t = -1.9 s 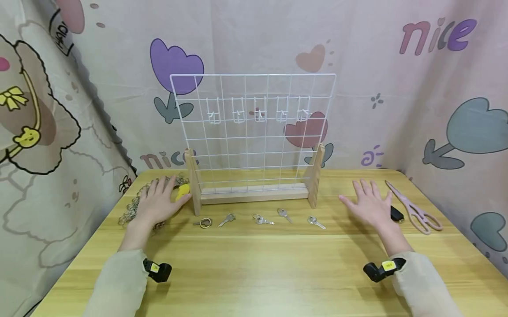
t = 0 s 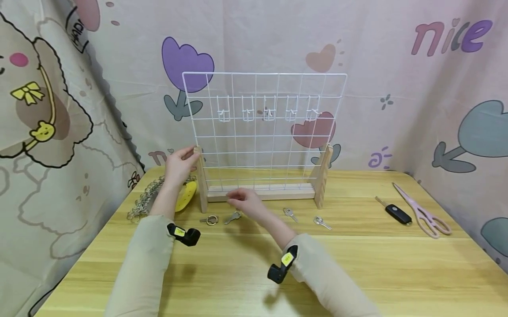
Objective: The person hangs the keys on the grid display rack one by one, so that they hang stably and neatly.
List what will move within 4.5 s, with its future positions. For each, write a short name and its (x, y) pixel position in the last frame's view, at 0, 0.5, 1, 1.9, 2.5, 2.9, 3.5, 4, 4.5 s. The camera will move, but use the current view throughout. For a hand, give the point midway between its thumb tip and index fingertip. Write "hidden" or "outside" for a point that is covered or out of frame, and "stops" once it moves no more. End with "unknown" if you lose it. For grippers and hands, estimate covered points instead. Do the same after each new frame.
key with large ring: (210, 220) (210, 220) (208, 221) (212, 216) (222, 188) (224, 160) (222, 133) (220, 123) (223, 123)
right hand: (221, 200) (207, 208) (203, 220) (209, 214) (217, 182) (219, 152) (219, 124) (218, 115) (220, 124)

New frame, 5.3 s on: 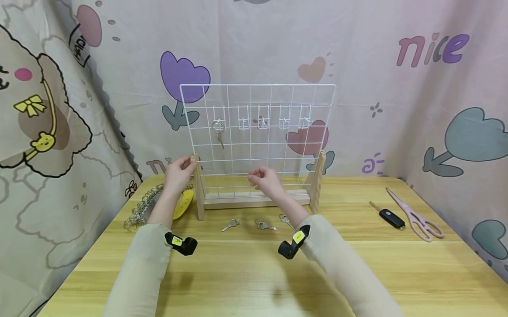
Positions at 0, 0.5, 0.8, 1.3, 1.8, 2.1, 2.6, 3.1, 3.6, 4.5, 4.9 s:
brass-toned key with small ring: (231, 225) (231, 225) (231, 225) (231, 225) (231, 225) (231, 226) (240, 211) (245, 193) (246, 171) (241, 143) (244, 137)
right hand: (243, 177) (234, 211) (233, 217) (232, 222) (232, 224) (231, 222) (233, 208) (239, 186) (238, 159) (236, 131) (239, 125)

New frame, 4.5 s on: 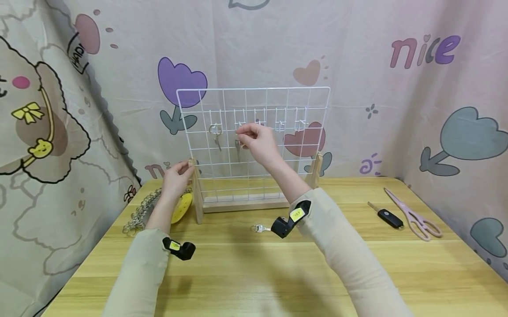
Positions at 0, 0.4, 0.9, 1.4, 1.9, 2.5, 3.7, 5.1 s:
brass-toned key with small ring: (237, 145) (240, 140) (240, 137) stops
right hand: (232, 134) (235, 127) (236, 124) (237, 122) (237, 128) (251, 147) (257, 214) (246, 228)

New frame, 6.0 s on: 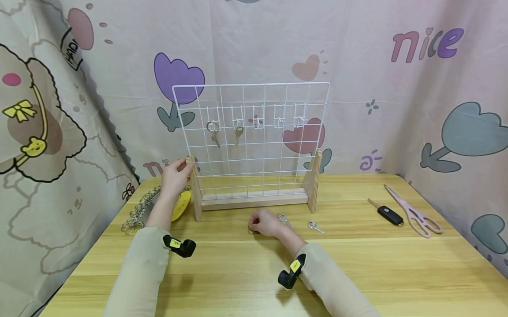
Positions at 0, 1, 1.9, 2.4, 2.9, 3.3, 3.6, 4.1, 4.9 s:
silver key with medium ring: (254, 229) (252, 228) (262, 195) (263, 165) (260, 144) (260, 136) stops
right hand: (245, 230) (245, 232) (257, 189) (258, 154) (255, 132) (256, 123) (256, 121) (257, 132) (275, 181)

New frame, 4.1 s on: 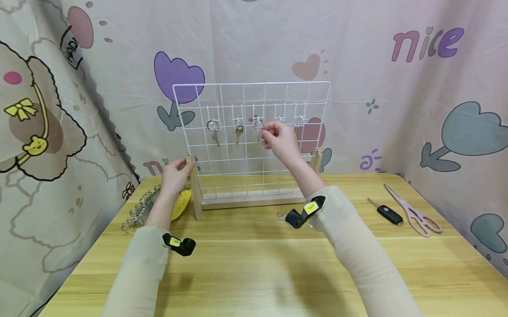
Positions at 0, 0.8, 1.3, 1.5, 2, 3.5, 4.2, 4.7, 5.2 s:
grey metal key with small ring: (283, 217) (283, 217) (283, 217) (283, 217) (284, 218) (283, 220) (277, 219) (285, 211) (287, 189)
right hand: (257, 131) (275, 180) (277, 205) (278, 211) (276, 216) (274, 218) (277, 216) (281, 206) (284, 181)

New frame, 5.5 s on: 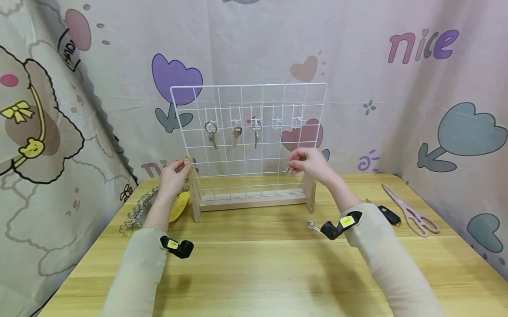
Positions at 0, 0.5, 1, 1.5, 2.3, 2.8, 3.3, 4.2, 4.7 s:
grey metal key with small ring: (288, 172) (286, 151) (283, 144) (278, 134) stops
right hand: (284, 163) (283, 141) (282, 134) (279, 123) (276, 124) (285, 140) (305, 181) (309, 222) (306, 225)

